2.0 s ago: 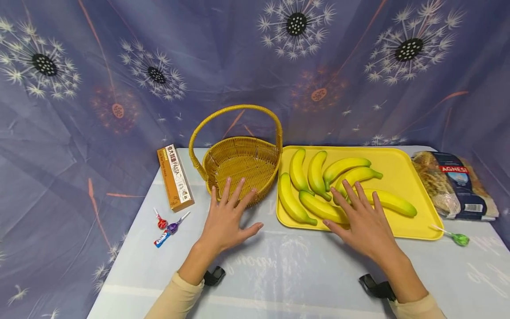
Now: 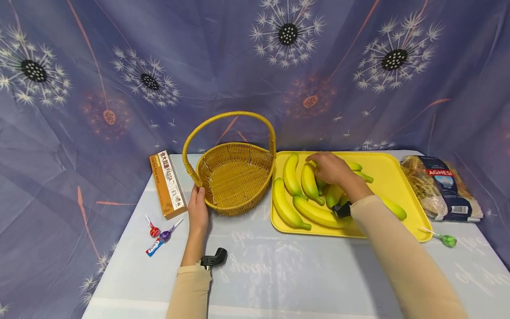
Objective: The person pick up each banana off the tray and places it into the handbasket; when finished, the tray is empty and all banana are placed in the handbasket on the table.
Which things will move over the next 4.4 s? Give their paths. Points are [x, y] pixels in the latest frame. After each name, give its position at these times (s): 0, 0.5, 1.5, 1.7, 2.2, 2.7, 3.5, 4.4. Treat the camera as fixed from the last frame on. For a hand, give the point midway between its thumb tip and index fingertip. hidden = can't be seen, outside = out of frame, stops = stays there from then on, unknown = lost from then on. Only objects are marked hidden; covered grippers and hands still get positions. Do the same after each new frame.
yellow banana: [308, 181] [306, 181] [307, 182] [306, 181] [303, 178] [300, 180] [291, 177] [256, 166]
right hand: [313, 167] [308, 170] [310, 174] [310, 174] [309, 174] [307, 178] [300, 178] [263, 167]

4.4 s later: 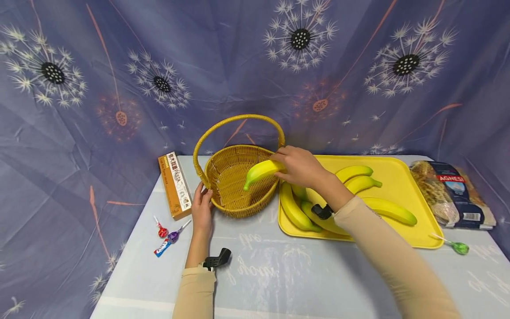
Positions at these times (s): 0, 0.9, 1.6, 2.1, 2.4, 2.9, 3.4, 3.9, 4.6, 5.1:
yellow banana: [265, 168] [241, 157] [236, 156] [234, 163] [236, 163] [237, 164] [235, 163] [243, 162] stops
right hand: [272, 170] [249, 159] [246, 156] [243, 162] [245, 162] [243, 163] [239, 169] [237, 169] [247, 165] [265, 165]

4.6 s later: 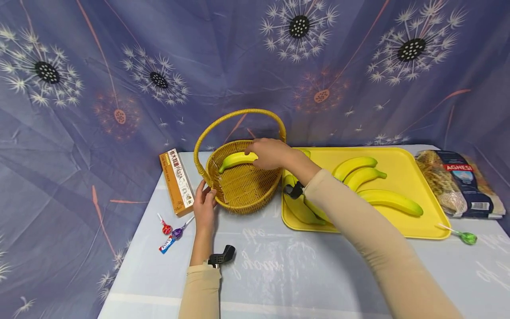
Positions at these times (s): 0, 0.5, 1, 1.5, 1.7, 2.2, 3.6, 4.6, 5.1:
yellow banana: [304, 154] [304, 154] [304, 154] [304, 154] [301, 179] [306, 179] [301, 170] [304, 163] [301, 172]
right hand: [248, 160] [266, 160] [298, 159] [305, 161] [301, 166] [308, 170] [302, 168] [308, 162] [304, 172]

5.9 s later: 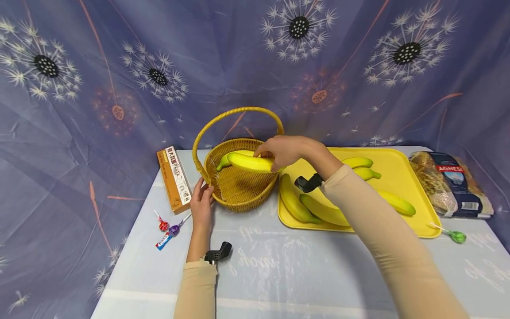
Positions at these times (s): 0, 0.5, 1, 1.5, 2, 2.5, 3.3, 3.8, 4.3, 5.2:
yellow banana: [253, 163] [249, 174] [249, 189] [249, 194] [250, 195] [254, 191] stops
yellow banana: [355, 162] [355, 162] [355, 162] [355, 162] [355, 162] [355, 162] [355, 162] [337, 169] [330, 169] [327, 170]
right hand: [262, 164] [256, 171] [255, 181] [254, 191] [253, 190] [262, 174] [337, 159] [345, 163] [335, 164] [332, 165]

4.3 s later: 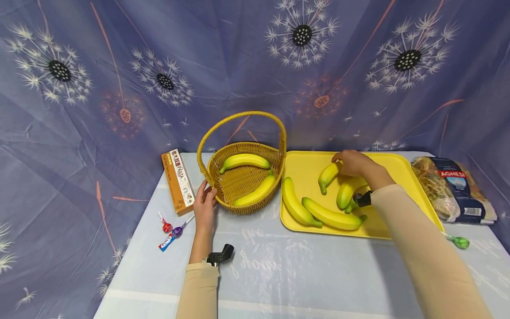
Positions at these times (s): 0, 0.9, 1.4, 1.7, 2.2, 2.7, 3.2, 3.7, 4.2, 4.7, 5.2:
yellow banana: [294, 206] [294, 206] [294, 206] [294, 206] [294, 206] [294, 206] [290, 213] [283, 213] [285, 211] [275, 188] [257, 173]
right hand: [337, 168] [334, 169] [298, 182] [289, 188] [303, 181] [296, 189] [288, 203] [288, 207] [291, 210] [283, 187] [265, 173]

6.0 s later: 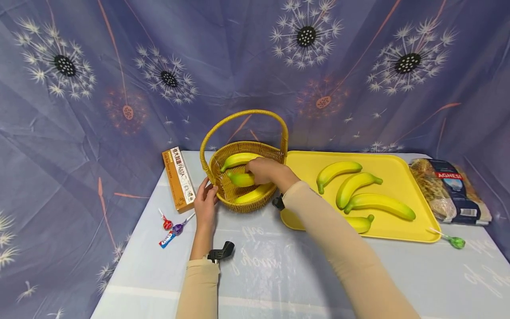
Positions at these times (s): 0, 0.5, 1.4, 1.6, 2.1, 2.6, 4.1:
yellow banana: [245, 180] [241, 188] [234, 191] [234, 192] [236, 192] [239, 191] [249, 184]
right hand: [251, 180] [253, 187] [238, 189] [237, 189] [237, 185] [238, 185] [335, 167]

